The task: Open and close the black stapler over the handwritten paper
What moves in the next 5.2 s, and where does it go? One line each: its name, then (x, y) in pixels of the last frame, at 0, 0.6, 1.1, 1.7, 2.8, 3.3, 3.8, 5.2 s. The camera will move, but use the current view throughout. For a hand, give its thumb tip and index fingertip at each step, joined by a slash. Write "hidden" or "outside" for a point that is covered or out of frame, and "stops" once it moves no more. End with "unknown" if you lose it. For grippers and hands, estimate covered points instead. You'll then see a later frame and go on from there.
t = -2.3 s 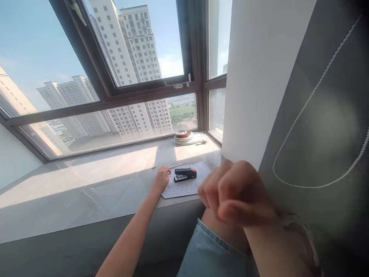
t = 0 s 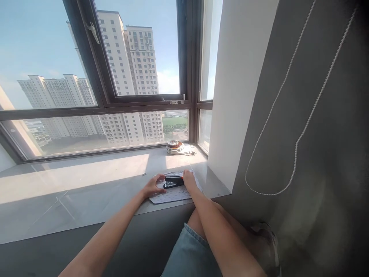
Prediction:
black stapler: (174, 182) (171, 181) (165, 176) (166, 175) (178, 180) (179, 180) (175, 180) (175, 180)
left hand: (166, 192)/(166, 177) (165, 186)/(163, 174) (164, 181)/(161, 175) (161, 176)/(160, 178) (163, 182)/(163, 186) (164, 182)/(161, 188) (167, 180)/(161, 188) (167, 183)/(167, 175)
right hand: (185, 174)/(183, 176) (172, 184)/(171, 178) (167, 178)/(162, 175) (171, 176)/(167, 173) (166, 182)/(163, 182) (165, 182)/(163, 182) (168, 179)/(167, 181) (169, 176)/(167, 177)

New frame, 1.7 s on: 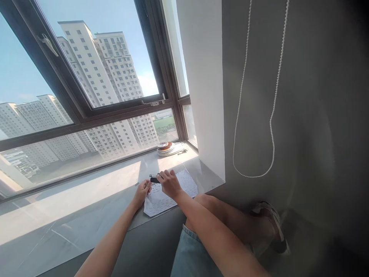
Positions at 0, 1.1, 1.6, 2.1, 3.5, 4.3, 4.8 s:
black stapler: (158, 180) (170, 182) (171, 182) (167, 183) (168, 183) (166, 182) (169, 182)
left hand: (152, 183)/(152, 185) (156, 188)/(157, 192) (157, 187)/(155, 195) (159, 186)/(155, 195) (159, 188)/(159, 180) (157, 185)/(155, 189) (156, 186)/(153, 192)
right hand: (162, 181)/(158, 178) (158, 188)/(155, 188) (157, 188)/(155, 189) (160, 184)/(159, 186) (160, 181)/(158, 182) (168, 171)/(166, 173) (194, 169)/(191, 169)

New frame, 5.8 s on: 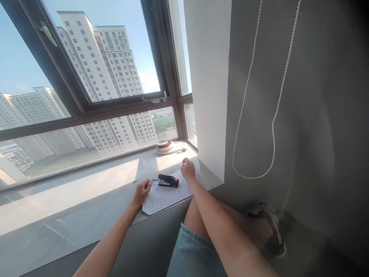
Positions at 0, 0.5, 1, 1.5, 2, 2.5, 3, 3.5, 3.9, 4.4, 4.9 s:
black stapler: (168, 181) (164, 180) (164, 180) (163, 183) (162, 184) (162, 184) (165, 180) (159, 189) (192, 165) (190, 170) (185, 175)
strip of staples: (134, 182) (137, 180) (139, 179) (141, 178) (152, 185) (153, 186) (153, 183) hidden hidden hidden hidden
left hand: (150, 181)/(149, 188) (135, 184)/(138, 181) (134, 185)/(135, 185) (141, 181)/(143, 177) (155, 186)/(156, 185) (155, 187)/(156, 186) (153, 188)/(155, 180) (156, 190)/(157, 185) (157, 191)/(160, 188) stops
right hand: (183, 166)/(181, 164) (160, 181)/(159, 177) (165, 184)/(163, 179) (164, 186)/(162, 182) (165, 186)/(162, 182) (165, 186)/(162, 182) (166, 179)/(158, 175) (160, 186)/(151, 184) (194, 167)/(190, 160) (191, 174)/(187, 167) (180, 170)/(181, 177)

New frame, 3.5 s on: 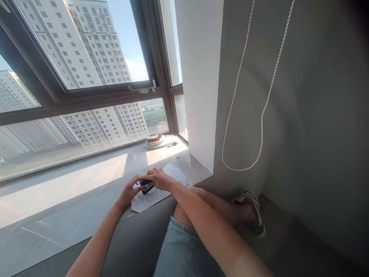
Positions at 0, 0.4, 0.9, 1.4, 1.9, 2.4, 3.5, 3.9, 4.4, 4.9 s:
black stapler: (148, 185) (182, 159) (181, 164) (176, 170) (178, 168) (178, 169) (182, 168) (189, 162) (161, 174) (176, 167)
handwritten paper: (159, 188) (159, 188) (159, 188) (159, 188) (159, 188) (159, 188) (159, 188) (159, 188) (159, 188) (165, 180)
left hand: (145, 186)/(146, 181) (147, 186)/(150, 184) (145, 187)/(148, 186) (145, 188)/(148, 187) (143, 188)/(147, 187) (142, 189)/(145, 189) (141, 189)/(144, 189) (141, 188)/(144, 188) (144, 187)/(147, 189) (144, 185)/(147, 182)
right hand: (150, 182)/(139, 180) (185, 162)/(180, 154) (181, 168)/(178, 162) (170, 164)/(172, 172) (176, 164)/(176, 168) (176, 164)/(176, 169) (184, 160)/(181, 160) (189, 165)/(190, 161) (162, 178)/(165, 174) (176, 171)/(178, 169)

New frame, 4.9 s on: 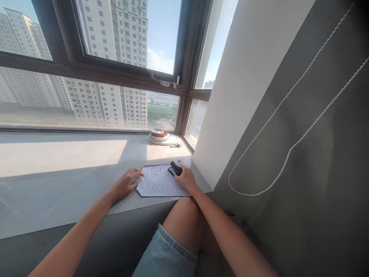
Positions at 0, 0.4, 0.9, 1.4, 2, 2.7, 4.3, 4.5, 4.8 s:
black stapler: (176, 169) (177, 167) (179, 171) (154, 168) (113, 176) (159, 171) hidden hidden (158, 170)
handwritten paper: (162, 180) (167, 179) (169, 182) (141, 177) (92, 195) (148, 184) (155, 185) stops
left hand: (140, 180)/(144, 177) (142, 182)/(146, 181) (130, 180)/(135, 177) (41, 195)/(41, 192) (29, 203)/(39, 194) (132, 170)/(138, 164) (153, 179)/(150, 167) stops
right hand: (176, 174)/(178, 172) (177, 172)/(178, 169) (186, 163)/(182, 163) (163, 164)/(158, 159) (130, 167)/(125, 161) (171, 169)/(165, 165) unknown

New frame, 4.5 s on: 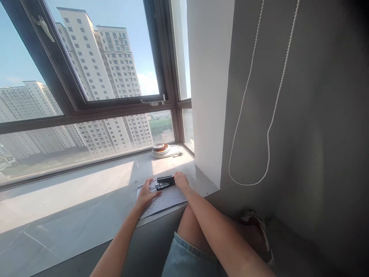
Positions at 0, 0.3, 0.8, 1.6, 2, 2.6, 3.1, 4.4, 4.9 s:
black stapler: hidden (164, 182) (158, 177) (156, 174) (166, 175) (165, 178) (163, 179) stops
left hand: (161, 191)/(154, 179) (160, 191)/(155, 181) (154, 185)/(146, 177) (149, 183)/(147, 182) (149, 186)/(152, 182) (157, 188)/(160, 184) (158, 189)/(160, 186) (144, 181)/(143, 182) (136, 186)/(141, 182)

